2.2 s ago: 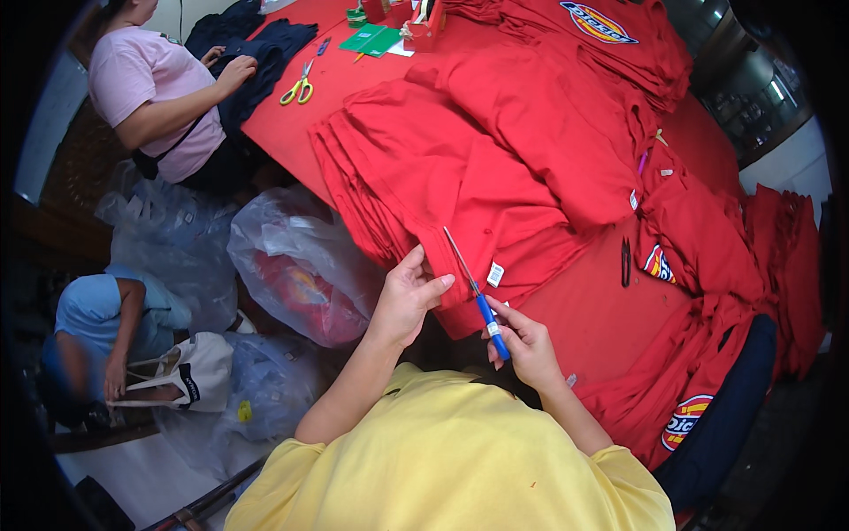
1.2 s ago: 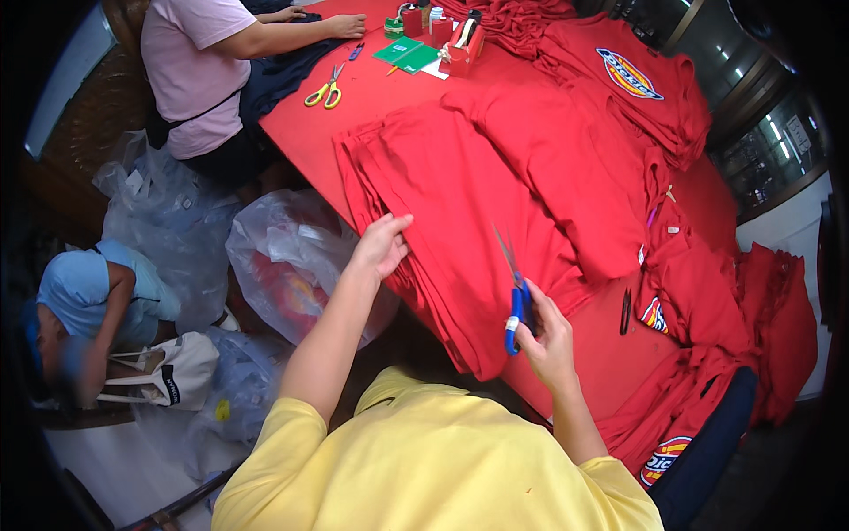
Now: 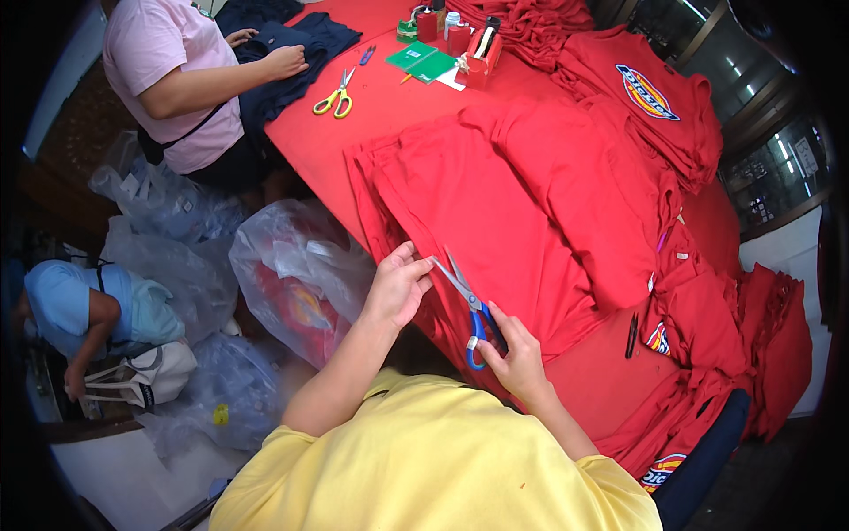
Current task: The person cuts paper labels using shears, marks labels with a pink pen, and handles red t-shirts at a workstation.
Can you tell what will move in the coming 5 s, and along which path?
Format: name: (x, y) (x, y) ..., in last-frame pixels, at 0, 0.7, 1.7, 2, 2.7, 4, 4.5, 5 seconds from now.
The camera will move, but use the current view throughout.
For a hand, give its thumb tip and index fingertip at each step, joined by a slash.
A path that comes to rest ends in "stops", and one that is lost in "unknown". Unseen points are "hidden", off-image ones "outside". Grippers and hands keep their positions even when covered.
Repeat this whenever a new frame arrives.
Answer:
blue-handled scissors: (475, 308) (470, 299) (463, 268) (459, 263) (460, 246) (454, 236) (461, 238) (453, 246)
red t-shirt: (484, 239) (482, 238) (489, 238) (488, 235) (489, 227) (500, 229) (501, 231) (495, 237)
left hand: (430, 257)/(432, 238) (434, 259)/(435, 238) (436, 244)/(438, 214) (432, 231)/(434, 204) (426, 214)/(429, 188) (426, 212)/(430, 185) (406, 182)/(407, 181) (404, 176)/(401, 179)
right hand: (482, 341)/(493, 303) (477, 332)/(483, 295) (470, 300)/(474, 265) (470, 291)/(474, 254) (468, 276)/(469, 245) (463, 265)/(467, 232) (471, 267)/(474, 233) (466, 273)/(460, 247)

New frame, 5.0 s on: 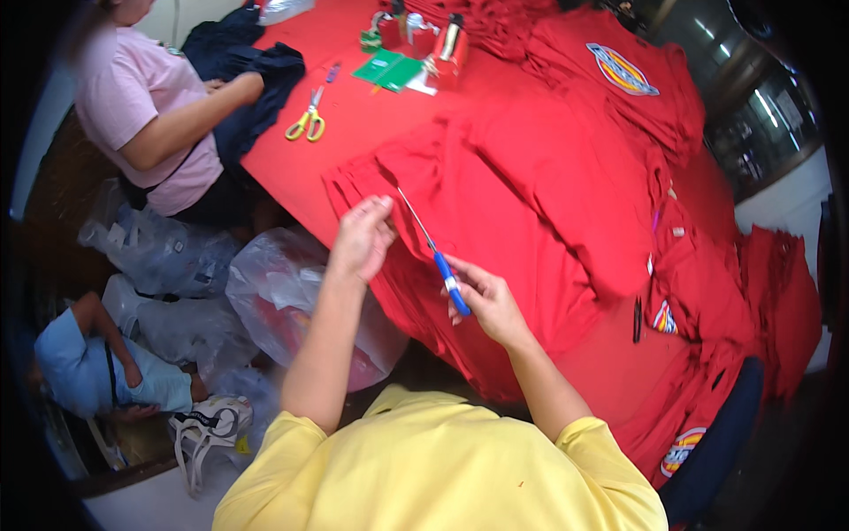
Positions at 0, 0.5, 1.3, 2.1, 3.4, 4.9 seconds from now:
blue-handled scissors: (440, 260) (492, 366) (502, 370) (546, 400) (538, 397) (531, 399)
red t-shirt: (484, 239) (568, 188) stops
red t-shirt: hidden (470, 251) (489, 289) (510, 300) (513, 300) (507, 304)
left hand: (380, 197)/(378, 200) (334, 156)/(326, 158) (460, 348)/(438, 356) (486, 365)/(498, 354) (501, 364)/(505, 360) (503, 385)/(501, 354)
right hand: (458, 287)/(448, 260) (506, 383)/(507, 349) (515, 387)/(516, 359) (543, 425)/(549, 393) (549, 419)/(536, 394) (539, 424)/(539, 394)

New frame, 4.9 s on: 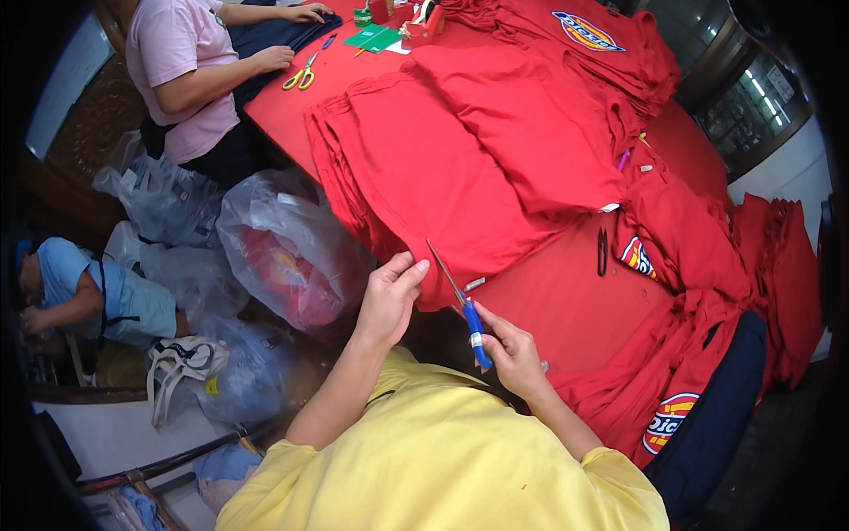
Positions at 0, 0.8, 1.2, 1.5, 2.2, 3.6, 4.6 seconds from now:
blue-handled scissors: (467, 307) (454, 280) (458, 224) (450, 237) (411, 207) (385, 172) (382, 157)
left hand: (428, 273)/(429, 243) (423, 254)/(426, 224) (434, 255)/(440, 246) (369, 161)/(386, 159) (370, 177)/(372, 165) (357, 147)/(362, 128) (355, 132)/(357, 115)
right hand: (477, 338)/(477, 303) (461, 314)/(463, 281) (451, 263)/(469, 220) (452, 267)/(459, 230) (417, 238)/(425, 201) (394, 196)/(397, 166) (391, 178)/(392, 151)

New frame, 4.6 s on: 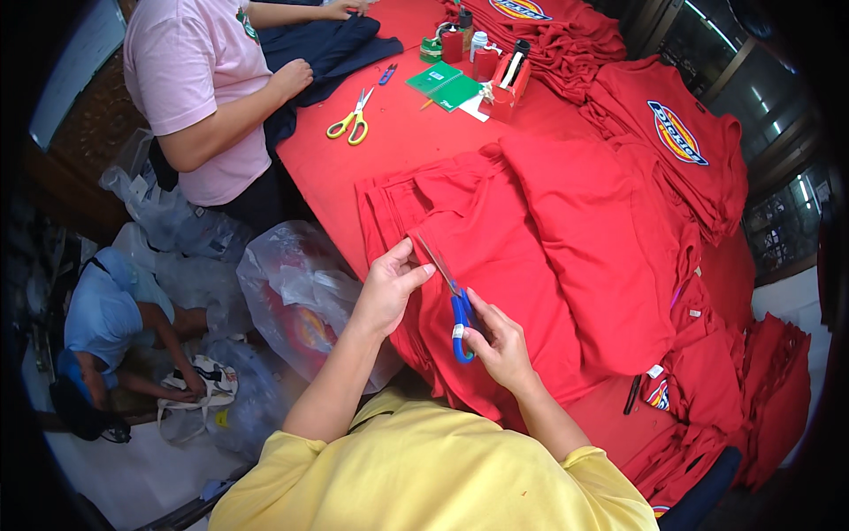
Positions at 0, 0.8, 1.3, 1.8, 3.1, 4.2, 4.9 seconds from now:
blue-handled scissors: (458, 297) (459, 303) (501, 326) (472, 411) (511, 403) (508, 466) (506, 459)
red t-shirt: (501, 279) (503, 277) (479, 279) (596, 248) stops
red t-shirt: hidden hidden hidden (492, 292) (498, 324) (511, 370) (512, 364)
left hand: (432, 267)/(434, 234) (432, 277)/(433, 241) (390, 213)/(391, 197) (420, 243)/(410, 232) (468, 405)/(453, 403) (493, 432)/(495, 415) (493, 431)/(497, 418)
right hand: (466, 329)/(470, 292) (467, 336)/(470, 303) (496, 365)/(512, 321) (479, 439)/(489, 403) (507, 428)/(521, 399) (502, 487)/(526, 464) (504, 482)/(512, 455)

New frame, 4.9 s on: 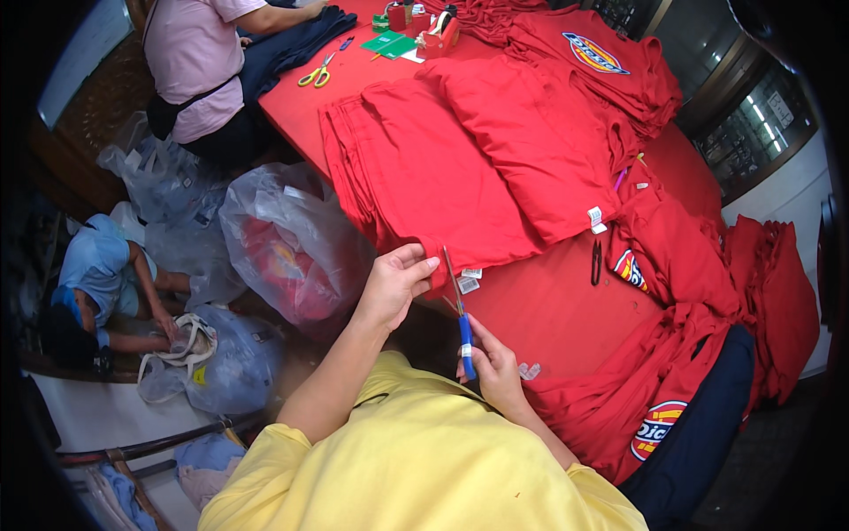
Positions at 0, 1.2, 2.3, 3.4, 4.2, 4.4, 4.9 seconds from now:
blue-handled scissors: (463, 320) (457, 312) (450, 245) (429, 250) (433, 244) stops
left hand: (434, 262)/(436, 249) (428, 272)/(434, 252) (426, 270)/(427, 259) (406, 221)/(409, 199) (412, 223)/(412, 199) (407, 213)/(410, 192) (408, 209)/(411, 186)
right hand: (466, 351)/(469, 317) (461, 341)/(465, 309) (442, 280)/(456, 246) (432, 280)/(445, 247) (438, 272)/(445, 241) stops

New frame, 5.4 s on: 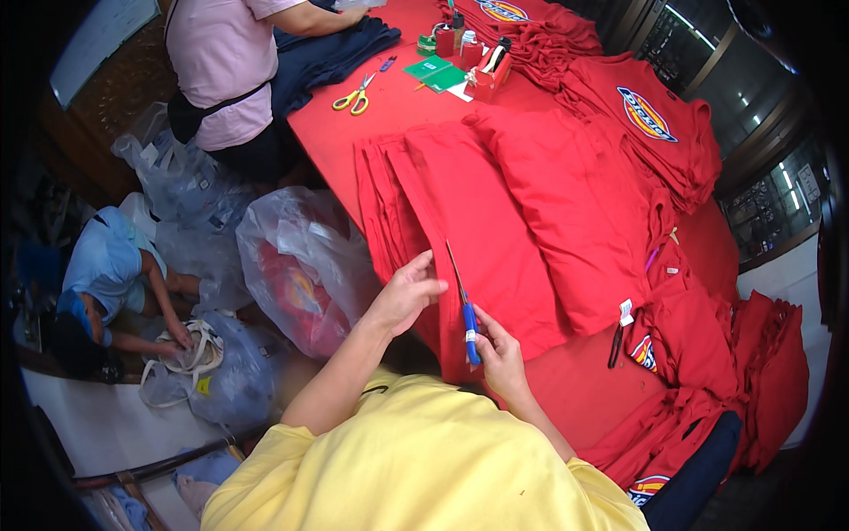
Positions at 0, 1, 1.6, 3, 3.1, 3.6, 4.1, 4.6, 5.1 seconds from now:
blue-handled scissors: (467, 307) (450, 279) (448, 271) (445, 241) (446, 237) (445, 236) (444, 226) (444, 219) (449, 228)
red t-shirt: (483, 242) (473, 232) (474, 222) (478, 218) stops
left hand: (442, 281)/(446, 249) (429, 248)/(436, 224) (420, 218)/(428, 200) (422, 204)/(424, 178) (424, 204)/(427, 179) (424, 202)/(427, 177) (421, 187)/(426, 170) (424, 194)/(428, 177) (409, 176)/(414, 165)
right hand: (470, 337)/(473, 308) (451, 310)/(460, 282) (453, 299)/(457, 272) (452, 271)/(455, 240) (451, 267)/(454, 236) (453, 264)/(456, 231) (448, 257)/(456, 224) (448, 249)/(457, 218) (458, 256)/(459, 227)

